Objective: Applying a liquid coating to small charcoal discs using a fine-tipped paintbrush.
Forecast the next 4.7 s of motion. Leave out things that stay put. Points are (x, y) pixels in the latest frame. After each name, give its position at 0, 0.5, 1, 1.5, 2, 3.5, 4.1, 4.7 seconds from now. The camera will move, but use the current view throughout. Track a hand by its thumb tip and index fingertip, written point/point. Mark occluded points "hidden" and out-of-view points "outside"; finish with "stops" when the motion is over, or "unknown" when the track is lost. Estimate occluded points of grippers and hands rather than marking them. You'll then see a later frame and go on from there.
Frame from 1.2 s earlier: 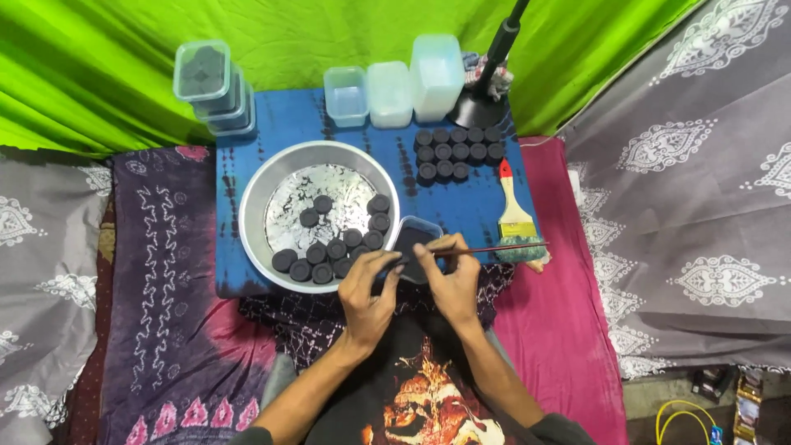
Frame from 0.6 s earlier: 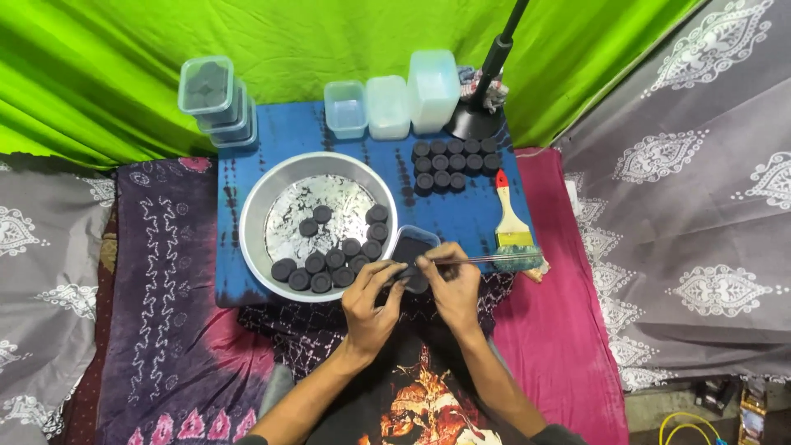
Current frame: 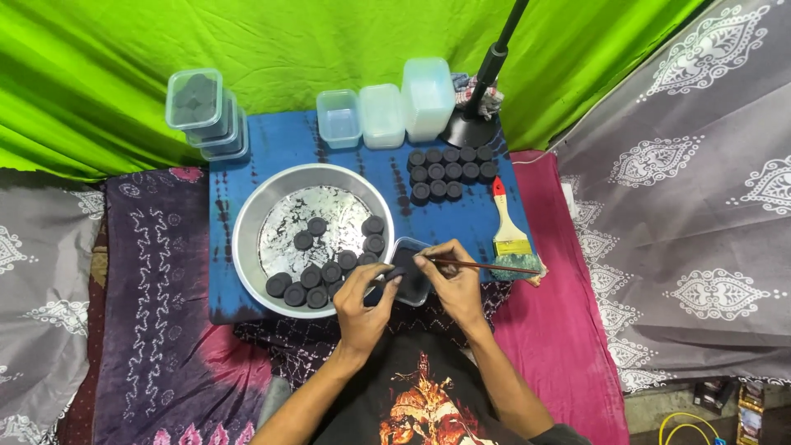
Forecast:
thin red-handled paintbrush: (476, 266) (485, 250) (471, 240) (473, 238) (473, 243) (475, 247) (478, 248) (458, 292)
black charcoal disc: (392, 273) (385, 264) (399, 257) (400, 258) (402, 259) (401, 260) (401, 259) (394, 261)
left hand: (397, 274)/(391, 269) (392, 265)/(386, 260) (406, 261)/(402, 253) (408, 264)/(403, 254) (408, 266)/(404, 256) (406, 265)/(401, 255) (406, 264)/(400, 255) (399, 262)/(392, 257)
right hand: (415, 257)/(427, 257) (418, 256)/(430, 250) (436, 258)/(440, 251) (437, 274)/(441, 253) (436, 271)/(437, 258) (421, 265)/(426, 261) (430, 236)/(425, 230) (445, 249)/(431, 237)

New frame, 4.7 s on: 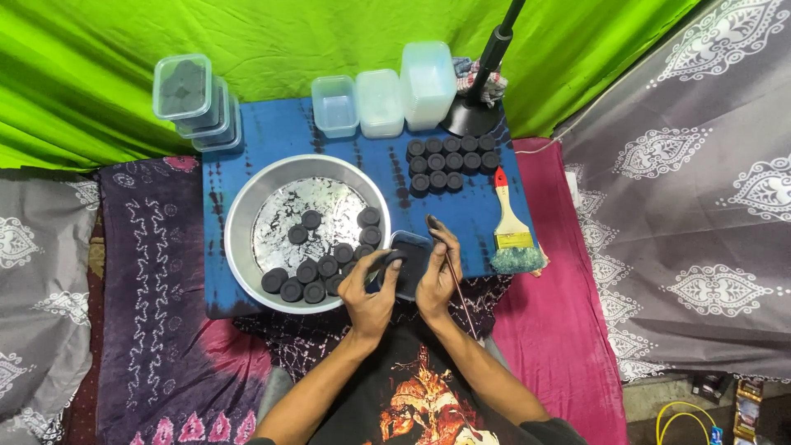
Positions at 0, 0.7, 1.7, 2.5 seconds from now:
thin red-handled paintbrush: (457, 288) (458, 280) (487, 242) (461, 245)
right hand: (444, 244)/(430, 232) (438, 236)/(422, 229) (431, 245)/(435, 234) (443, 248)/(447, 246)

